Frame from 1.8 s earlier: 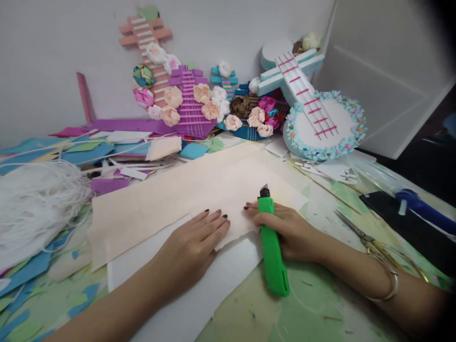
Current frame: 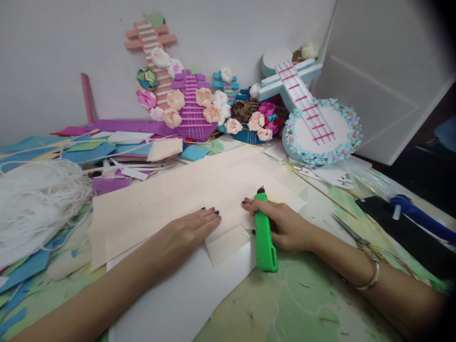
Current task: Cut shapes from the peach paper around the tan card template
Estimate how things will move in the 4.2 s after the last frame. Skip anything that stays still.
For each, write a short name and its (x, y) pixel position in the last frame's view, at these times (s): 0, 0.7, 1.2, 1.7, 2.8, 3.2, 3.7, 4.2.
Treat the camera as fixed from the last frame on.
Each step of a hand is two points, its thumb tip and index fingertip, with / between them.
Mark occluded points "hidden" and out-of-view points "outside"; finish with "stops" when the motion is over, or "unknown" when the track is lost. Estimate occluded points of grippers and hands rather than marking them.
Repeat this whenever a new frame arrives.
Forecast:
green utility knife: (264, 233) (264, 231) (264, 231) (252, 229) (252, 227) (251, 227) (251, 226) (256, 220)
peach paper sheet: (195, 198) (199, 197) (198, 196) (196, 198) (198, 198) (200, 197) (200, 197) (204, 188)
left hand: (202, 229)/(223, 221) (200, 230)/(223, 220) (200, 227)/(225, 220) (201, 226)/(223, 221) (197, 225)/(218, 214) (194, 223)/(216, 212) (189, 224)/(213, 214) unknown
right hand: (262, 231)/(249, 216) (264, 230)/(247, 215) (261, 231)/(250, 218) (255, 236)/(238, 215) (255, 234)/(241, 212) (256, 235)/(240, 209) (256, 235)/(239, 208) (257, 226)/(247, 202)

